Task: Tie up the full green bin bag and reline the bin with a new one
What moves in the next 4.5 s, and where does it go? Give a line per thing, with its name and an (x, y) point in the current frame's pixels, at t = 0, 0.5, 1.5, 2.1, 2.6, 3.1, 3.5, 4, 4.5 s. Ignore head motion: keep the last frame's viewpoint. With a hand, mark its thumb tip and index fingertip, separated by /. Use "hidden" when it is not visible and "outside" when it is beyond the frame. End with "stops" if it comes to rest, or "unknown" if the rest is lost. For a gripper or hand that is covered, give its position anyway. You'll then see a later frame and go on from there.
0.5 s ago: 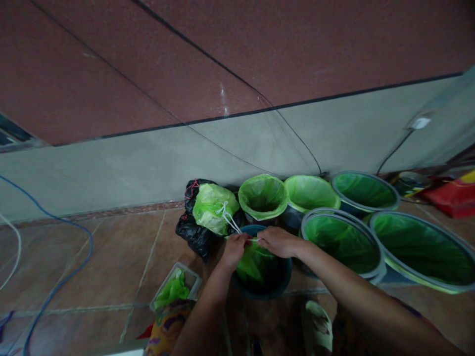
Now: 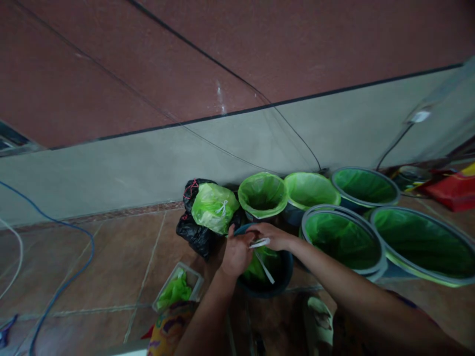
left hand: (250, 246)/(259, 242) (248, 238)/(252, 237) (242, 232)/(241, 242) (260, 245)/(258, 247) (251, 237)/(250, 239) (250, 240)/(250, 241) (244, 241)/(250, 235) (245, 236)/(245, 230) (243, 234)/(245, 239)
right hand: (254, 242)/(247, 239) (255, 239)/(250, 241) (261, 233)/(262, 239) (249, 220)/(249, 222) (254, 238)/(255, 245) (257, 237)/(255, 242) (250, 239)/(246, 244) (247, 237)/(249, 242) (252, 232)/(252, 237)

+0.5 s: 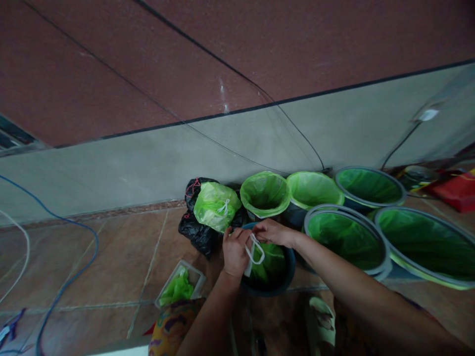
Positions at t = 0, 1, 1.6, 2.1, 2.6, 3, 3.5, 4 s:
left hand: (251, 237)/(254, 236) (244, 231)/(243, 240) (263, 244)/(260, 246) (253, 236)/(252, 238) (252, 239)/(252, 240) (246, 240)/(252, 234) (247, 235)/(247, 229) (245, 233)/(247, 238)
right hand: (257, 238)/(252, 240) (263, 232)/(264, 238) (251, 219)/(251, 221) (256, 237)/(257, 244) (259, 237)/(257, 241) (252, 238)/(248, 243) (249, 236)/(251, 241) (254, 231)/(254, 236)

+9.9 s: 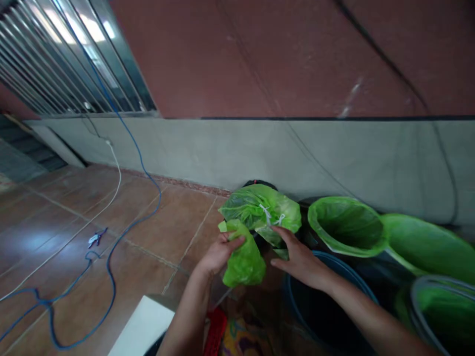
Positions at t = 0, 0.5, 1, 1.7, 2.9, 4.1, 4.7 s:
green drawstring bin bag: (243, 257) hidden outside outside outside hidden (457, 312)
left hand: (246, 239)/(249, 241) (335, 258)/(320, 246) (275, 241)/(275, 244) (372, 299)/(368, 285) (303, 253)/(303, 250) unknown
right hand: (275, 259)/(270, 227) (390, 333)/(355, 301) outside outside/(342, 337) (468, 287)/(458, 286) unknown

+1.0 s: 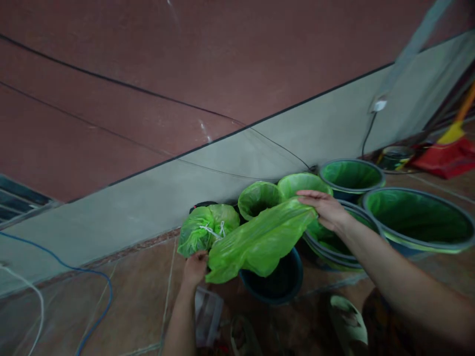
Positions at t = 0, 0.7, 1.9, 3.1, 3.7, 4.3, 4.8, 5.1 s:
green drawstring bin bag: (260, 242) (274, 259) (259, 256) hidden (258, 244) (282, 268) (271, 270) (268, 262)
left hand: (208, 257)/(209, 258) (258, 257)/(259, 248) (224, 253)/(228, 250) unknown
right hand: (298, 197)/(298, 193) (261, 308)/(249, 297) (287, 217)/(285, 219) unknown

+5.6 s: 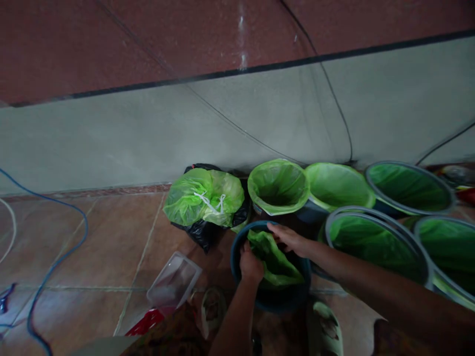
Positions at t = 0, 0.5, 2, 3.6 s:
left hand: (254, 261)/(248, 240) (219, 271)/(217, 257) (231, 243)/(235, 243) (234, 243)/(232, 246)
right hand: (269, 232)/(267, 237) (307, 249)/(310, 257) (264, 232)/(263, 232) (285, 226)/(284, 228)

